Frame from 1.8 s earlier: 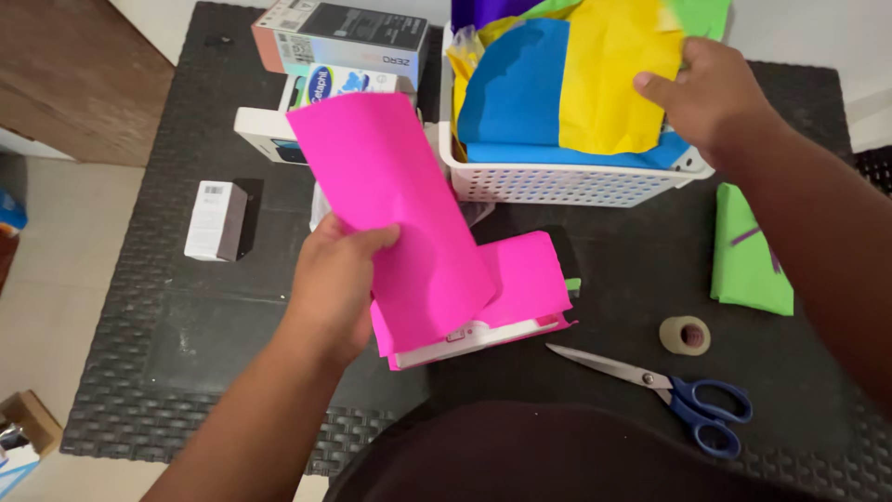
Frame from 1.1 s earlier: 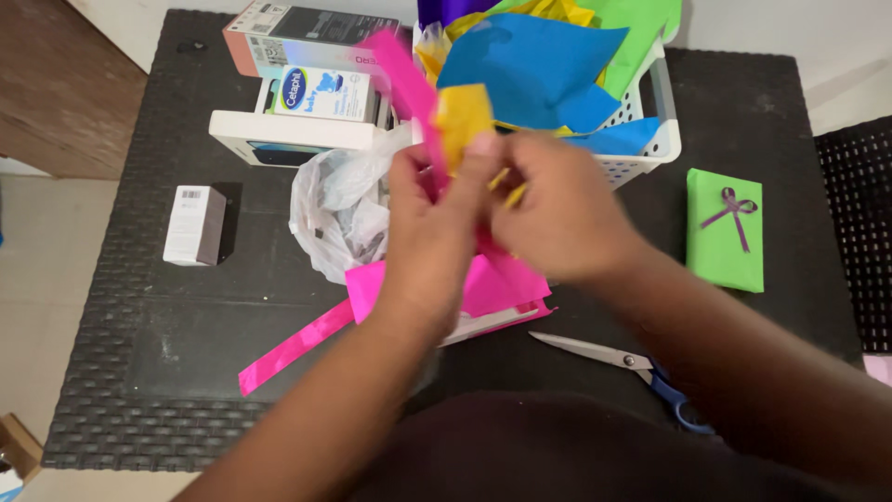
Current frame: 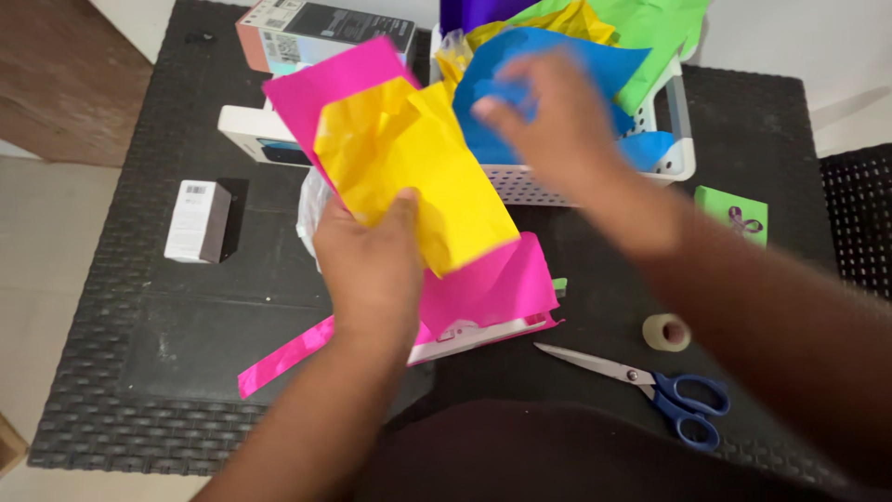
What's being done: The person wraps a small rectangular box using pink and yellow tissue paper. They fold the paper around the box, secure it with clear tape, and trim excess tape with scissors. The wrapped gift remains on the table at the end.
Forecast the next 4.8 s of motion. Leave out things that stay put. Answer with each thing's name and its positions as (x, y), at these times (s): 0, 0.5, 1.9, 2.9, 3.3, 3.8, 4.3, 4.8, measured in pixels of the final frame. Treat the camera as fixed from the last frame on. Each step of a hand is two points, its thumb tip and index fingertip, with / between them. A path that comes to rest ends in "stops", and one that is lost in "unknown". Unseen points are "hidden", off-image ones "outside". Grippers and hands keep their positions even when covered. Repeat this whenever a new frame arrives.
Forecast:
pink paper sheet: (334, 86) (350, 76) (225, 144) (349, 212) (342, 192) (123, 167) outside (222, 68)
small yellow paper piece: (355, 142) (346, 143) (251, 186) hidden hidden (175, 173) hidden hidden
small yellow paper piece: (446, 188) (419, 188) hidden hidden hidden hidden hidden hidden
blue paper sheet: (557, 72) (520, 132) (435, 228) (377, 223) (391, 369) (193, 159) outside outside
blue paper sheet: (644, 149) (644, 149) hidden (543, 122) (547, 204) (395, 326) (302, 204) (389, 125)
large crumpled yellow paper: (557, 22) (557, 22) (557, 22) (557, 22) (557, 22) (557, 22) (533, 92) (516, 83)
left hand: (408, 189)/(395, 163) (387, 198)/(362, 171) (333, 249)/(342, 236) (351, 274)/(352, 269) (383, 242)/(349, 257) (329, 198)/(325, 185) (226, 197)/(184, 156) (379, 185)/(372, 144)
right hand: (483, 111)/(506, 73) (573, 155)/(570, 143) (578, 148)/(579, 136) (632, 125)/(650, 129) (625, 226)/(634, 238) (481, 428)/(497, 412) (574, 91)/(629, 44) (555, 87)/(579, 80)

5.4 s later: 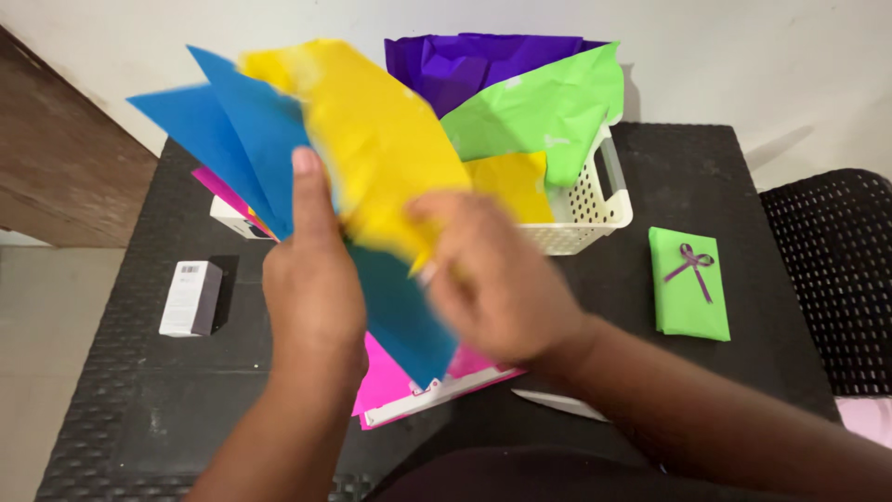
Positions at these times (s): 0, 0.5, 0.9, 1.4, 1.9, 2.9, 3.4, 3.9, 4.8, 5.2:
pink paper sheet: (220, 190) (94, 211) (74, 238) (340, 175) (492, 139) (499, 221) stops
blue paper sheet: (195, 125) (45, 141) outside (315, 104) (473, 70) (604, 235) stops
blue paper sheet: (279, 153) (119, 162) (78, 186) (352, 231) (365, 122) (585, 87) hidden hidden hidden hidden
large crumpled yellow paper: (376, 146) (298, 210) (279, 209) (368, 117) hidden hidden hidden hidden hidden hidden
yellow wrapping paper sheet: (509, 184) (509, 184) (474, 195) (562, 130) (691, 131) (501, 404) outside outside outside outside
left hand: (300, 150)/(355, 207) (244, 230)/(254, 223) (229, 238)/(237, 229) (325, 104)/(303, 50) (502, 195)/(577, 155) (432, 308)/(427, 286) (348, 443)/(343, 414) (359, 453)/(326, 424) (362, 429)/(356, 440) (358, 427)/(344, 427)
right hand: (425, 271)/(440, 259) (464, 192)/(470, 168) (511, 180)/(519, 165) (607, 138)/(627, 123) (686, 182)/(726, 168) (546, 310)/(527, 290) (521, 439)/(521, 391) (547, 402)/(530, 387) (520, 377)/(529, 340) (527, 366)/(520, 354)

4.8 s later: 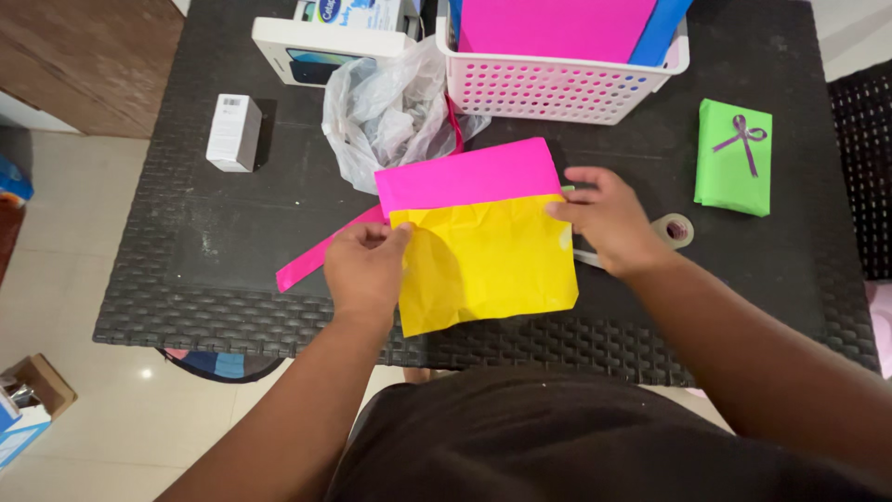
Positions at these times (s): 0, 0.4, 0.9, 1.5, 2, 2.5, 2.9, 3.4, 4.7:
yellow wrapping paper sheet: (485, 262) (491, 253) (496, 262) (490, 263) (491, 267) (494, 264) (488, 266) (490, 261) (499, 196)
box wrapped in pink paper: (468, 184) (468, 184) (468, 184) (468, 184) (468, 184) (468, 184) (468, 187) (468, 184) (392, 214)
left hand: (404, 229)/(397, 241) (399, 233)/(386, 233) (397, 238)/(394, 228) (392, 240)/(394, 228) (399, 245)/(391, 231) (411, 230)/(402, 236) (419, 233)/(411, 228) (416, 223)/(407, 223) (401, 174)/(385, 168)
right hand: (553, 205)/(564, 177) (560, 198)/(553, 194) (561, 193)/(556, 197) (556, 195)/(557, 200) (552, 200)/(552, 204) (554, 200)/(553, 201) (550, 198)/(549, 201) (550, 194)/(553, 197) (571, 158)/(569, 166)

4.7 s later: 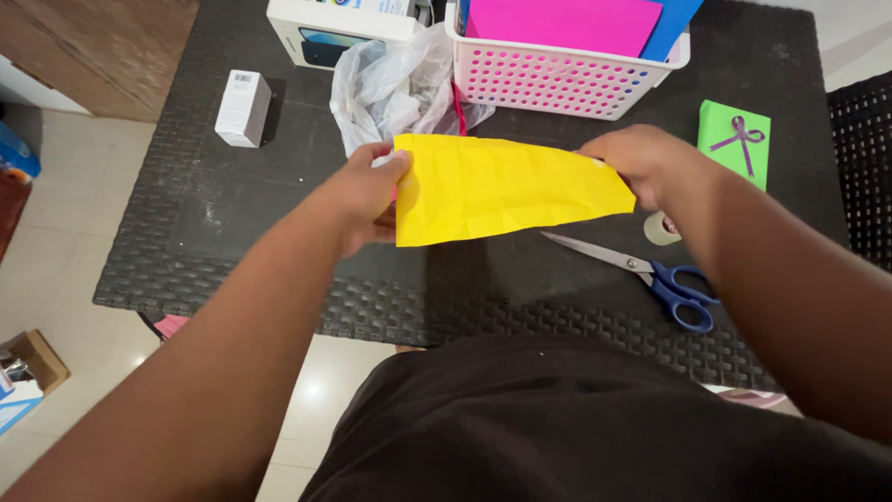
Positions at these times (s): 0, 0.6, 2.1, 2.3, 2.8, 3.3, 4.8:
yellow wrapping paper sheet: (502, 188) (530, 192) (507, 276) (490, 284) (497, 288) (491, 300) (493, 253)
box wrapped in pink paper: (394, 195) hidden (499, 222) (499, 222) (499, 222) (499, 222) (496, 185)
left hand: (406, 160)/(392, 156) (498, 245)/(483, 138) (422, 240)/(425, 251) (417, 256)/(411, 257) (418, 257)/(392, 241) (411, 255)/(405, 246) (408, 207)/(409, 206)
right hand: (574, 156)/(572, 164) (578, 161)/(579, 169) (571, 267)/(562, 244) (575, 260)/(567, 257) (581, 269)/(594, 258) (584, 274)/(583, 266) (590, 230)/(590, 218)

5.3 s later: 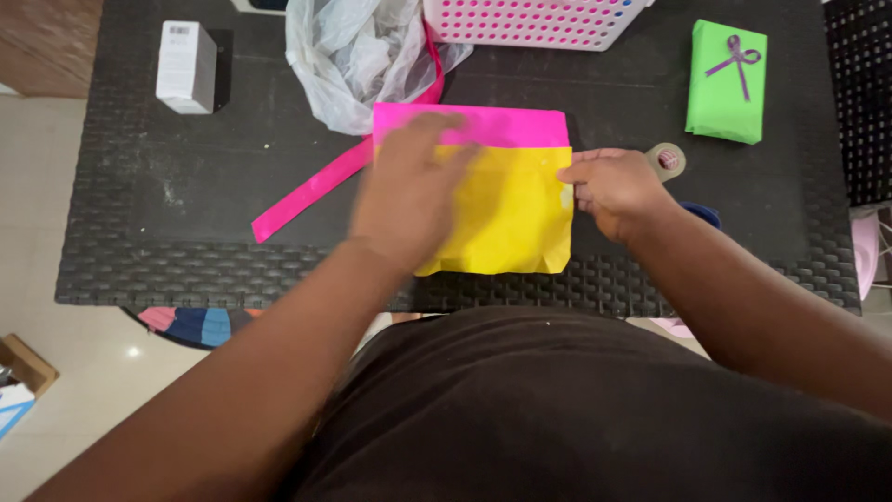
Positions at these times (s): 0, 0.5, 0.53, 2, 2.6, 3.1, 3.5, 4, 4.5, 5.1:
yellow wrapping paper sheet: (495, 209) (487, 215) (488, 215) (496, 216) (497, 218) (498, 216) (493, 218) (486, 226) stops
left hand: (448, 183)/(478, 139) (503, 240)/(500, 181) (504, 239)/(500, 178) (480, 211)/(487, 178) (482, 213)/(488, 178) (487, 226)/(490, 175) (486, 203)/(473, 169) (481, 158)/(460, 148) (473, 162)/(460, 148) (471, 159)/(460, 143)
right hand: (567, 172)/(570, 165) (533, 170)/(528, 137) (528, 177)/(521, 144) (546, 9)/outside outside (564, 38)/(562, 27) (517, 126)/(509, 128) (494, 150)/(497, 133) (488, 159)/(491, 137) (479, 157)/(485, 140)

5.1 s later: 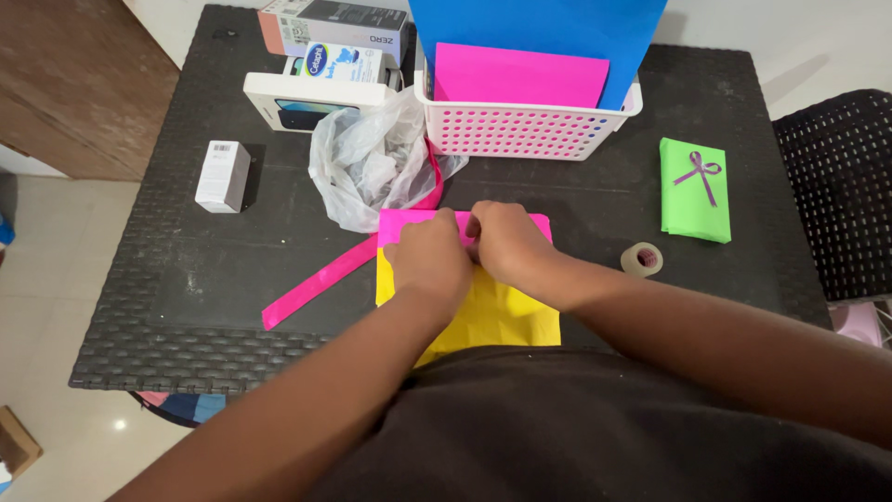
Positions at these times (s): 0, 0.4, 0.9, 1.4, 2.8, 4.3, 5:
roll of clear tape: (641, 259) (641, 259) (641, 259) (642, 253) (646, 209) (499, 233) (519, 213)
left hand: (462, 250)/(452, 236) (461, 246)/(436, 203) (462, 249)/(420, 207) (455, 246)/(431, 219) (620, 222)/(612, 179) (488, 223)/(484, 191) (501, 216)/(512, 211)
right hand: (470, 248)/(476, 232) (472, 253)/(489, 228) (471, 254)/(493, 237) (627, 262)/(661, 225) (658, 195)/(619, 203) (543, 218)/(526, 223) (551, 207)/(527, 210)

